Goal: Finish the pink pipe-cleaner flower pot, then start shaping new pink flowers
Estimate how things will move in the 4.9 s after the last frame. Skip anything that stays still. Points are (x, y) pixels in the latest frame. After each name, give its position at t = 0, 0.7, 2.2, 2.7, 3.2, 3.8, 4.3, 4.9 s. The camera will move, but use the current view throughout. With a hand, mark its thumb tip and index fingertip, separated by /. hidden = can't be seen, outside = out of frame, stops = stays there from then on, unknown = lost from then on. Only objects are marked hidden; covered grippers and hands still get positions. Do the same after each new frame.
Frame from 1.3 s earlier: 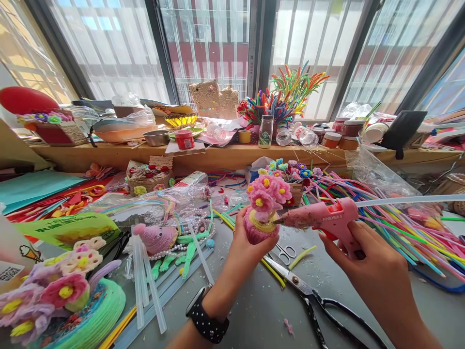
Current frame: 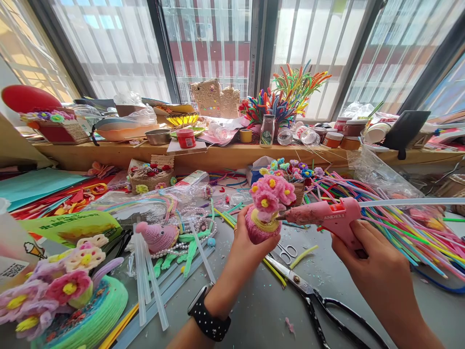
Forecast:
pink pipe-cleaner flower pot: (267, 208) (270, 210) (270, 209) (269, 209) (270, 209) (270, 210) (271, 209) (255, 198)
pink hot glue gun: (335, 216) (336, 216) (336, 217) (337, 217) (337, 217) (338, 218) (350, 213) (333, 214)
left hand: (280, 233)/(253, 207) (280, 235)/(253, 206) (281, 235)/(255, 207) (279, 235)/(254, 206) (279, 235)/(254, 206) (279, 234)/(254, 206) (281, 235)/(255, 205) (271, 223)/(255, 205)
right hand: (338, 234)/(337, 231) (338, 234)/(337, 229) (337, 234)/(339, 230) (336, 234)/(339, 233) (339, 235)/(340, 232) (342, 235)/(340, 234) (334, 229)/(346, 226) (329, 225)/(339, 221)

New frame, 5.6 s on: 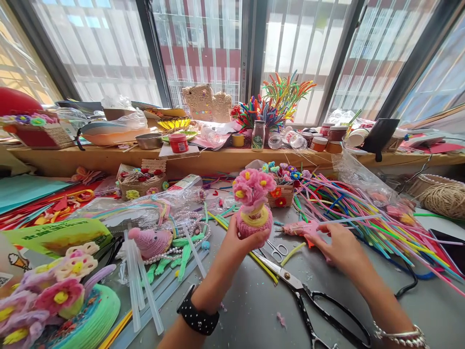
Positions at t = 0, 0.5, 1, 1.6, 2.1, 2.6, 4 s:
pink pipe-cleaner flower pot: (254, 204) (259, 207) (261, 214) (260, 214) (262, 215) (269, 218) (270, 219)
left hand: (269, 229)/(252, 211) (270, 234)/(260, 210) (253, 219)/(269, 220) (255, 222)/(266, 220) (258, 219)/(259, 212) (265, 222)/(258, 212) (270, 232)/(267, 218)
right hand: (307, 233)/(314, 233) (265, 240)/(265, 209) (267, 247)/(266, 213) (265, 248)/(263, 215) (280, 224)/(275, 214) (282, 222)/(280, 221) (280, 227)/(279, 226)

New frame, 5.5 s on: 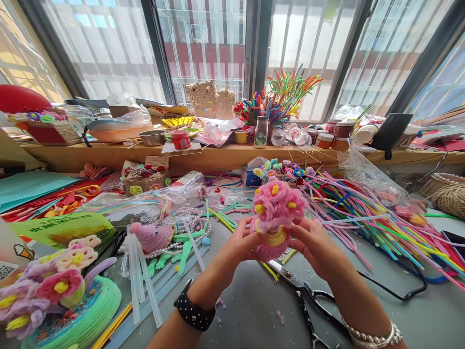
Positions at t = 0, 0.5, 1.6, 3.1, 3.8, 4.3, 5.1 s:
pink pipe-cleaner flower pot: (275, 218) (287, 205) (273, 215) (275, 216) stops
left hand: (270, 232)/(263, 220) (268, 224)/(270, 217) (260, 220)/(263, 219) (265, 226)/(266, 223) (266, 227)/(262, 222) (265, 226)/(261, 222) (270, 226)/(262, 217)
right hand: (281, 222)/(272, 209) (288, 212)/(280, 207) (272, 223)/(265, 214) (274, 226)/(274, 234) (275, 226)/(264, 221) stops

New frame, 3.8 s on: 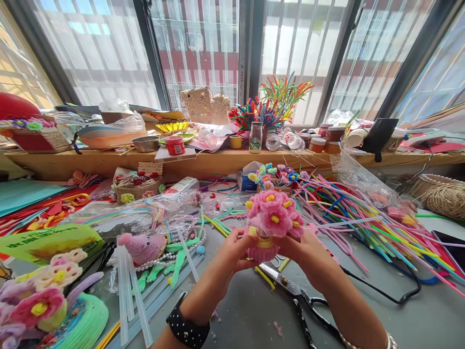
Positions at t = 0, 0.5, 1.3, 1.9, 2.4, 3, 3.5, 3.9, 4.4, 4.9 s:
left hand: (262, 234)/(258, 228) (260, 233)/(257, 228) (265, 233)/(258, 223) (257, 228)/(259, 225) (256, 230)/(259, 228) (262, 236)/(268, 232) (263, 238)/(270, 233) (262, 232)/(263, 226) stops
right hand: (271, 233)/(260, 228) (270, 236)/(260, 223) (268, 235)/(261, 225) (271, 237)/(264, 237) (270, 238)/(263, 232) (273, 230)/(263, 219) (273, 232)/(264, 225) (272, 227)/(263, 212) (272, 228)/(262, 217) (271, 230)/(265, 238)

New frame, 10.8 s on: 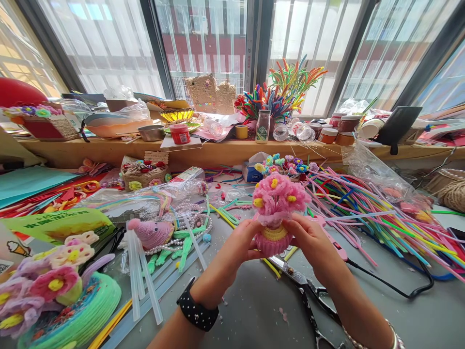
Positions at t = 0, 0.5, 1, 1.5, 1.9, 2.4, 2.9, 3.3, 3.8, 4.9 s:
left hand: (271, 217)/(276, 221) (270, 219)/(272, 218) (271, 216)/(270, 217) (269, 215)/(270, 217) (269, 216)/(270, 217) (273, 220)/(271, 217) (276, 225)/(269, 218) (275, 225)/(270, 217) (277, 224)/(276, 214) (269, 223)/(272, 216)
right hand: (280, 216)/(266, 221) (281, 214)/(267, 216) (280, 217)/(273, 225) (282, 215)/(266, 211) (282, 219)/(266, 216) (282, 216)/(268, 213) (280, 221)/(269, 214) (278, 220)/(268, 213) (280, 217)/(269, 214) (279, 220)/(271, 217)

